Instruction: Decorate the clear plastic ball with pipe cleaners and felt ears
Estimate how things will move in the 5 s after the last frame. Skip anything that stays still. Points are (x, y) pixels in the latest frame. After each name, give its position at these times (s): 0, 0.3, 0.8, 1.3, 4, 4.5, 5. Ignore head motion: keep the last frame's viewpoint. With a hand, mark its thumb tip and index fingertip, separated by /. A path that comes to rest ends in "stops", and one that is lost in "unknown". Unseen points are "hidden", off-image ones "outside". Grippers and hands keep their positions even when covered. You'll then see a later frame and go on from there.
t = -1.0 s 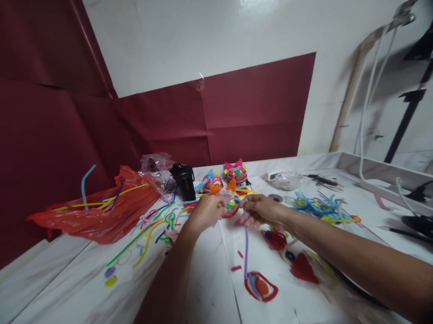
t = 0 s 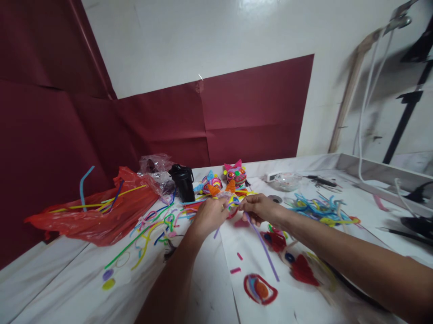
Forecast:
light purple pipe cleaner: (252, 223) (244, 204) (244, 203) (245, 205) (253, 180) (257, 182) (257, 182)
left hand: (224, 209)/(227, 212) (223, 205)/(228, 210) (220, 202)/(225, 203) (220, 203)/(227, 206) (214, 194)/(218, 195) stops
right hand: (239, 208)/(241, 211) (243, 205)/(246, 206) (252, 206)/(245, 204) (254, 203)/(247, 206) unknown

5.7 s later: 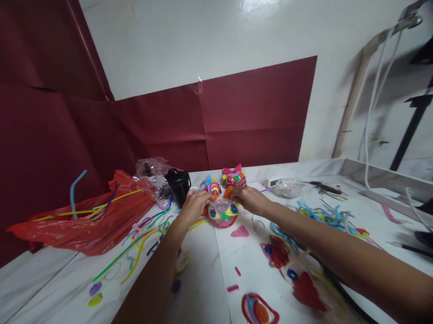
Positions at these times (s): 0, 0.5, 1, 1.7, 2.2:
light purple pipe cleaner: (264, 190) (264, 191) (260, 179) (253, 155) (229, 169)
left hand: (209, 200)/(214, 201) (207, 199)/(213, 199) (206, 196)/(213, 195) (216, 211)/(201, 199) (228, 222)/(207, 201)
right hand: (235, 199)/(230, 201) (235, 198)/(230, 201) (238, 197)/(234, 203) (251, 164)/(254, 164) (225, 177)/(230, 178)

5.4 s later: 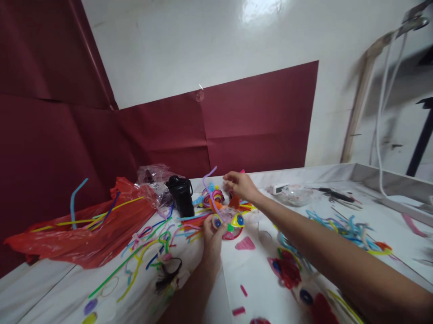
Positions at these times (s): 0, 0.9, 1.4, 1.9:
light purple pipe cleaner: (207, 188) (215, 196) stops
right hand: (225, 183)/(222, 181) (248, 184)/(250, 184) stops

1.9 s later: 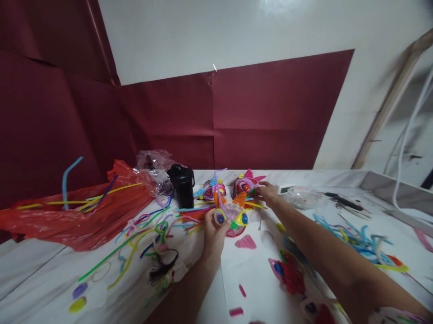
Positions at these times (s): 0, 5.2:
light purple pipe cleaner: (217, 187) (239, 165)
decorated ball with pink ears: (246, 187) (255, 180)
right hand: (253, 183)/(254, 184) (224, 201)/(226, 203)

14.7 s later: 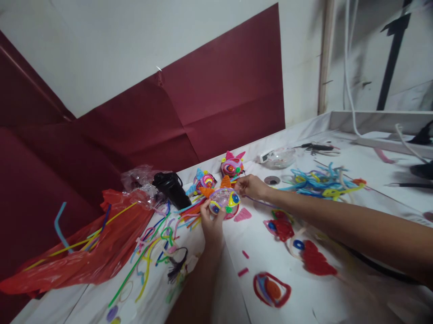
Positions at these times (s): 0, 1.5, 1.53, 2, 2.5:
right hand: (242, 194)/(237, 192) (246, 192)/(245, 200) (246, 192)/(245, 200) (238, 192)/(238, 194) (231, 192)/(234, 190)

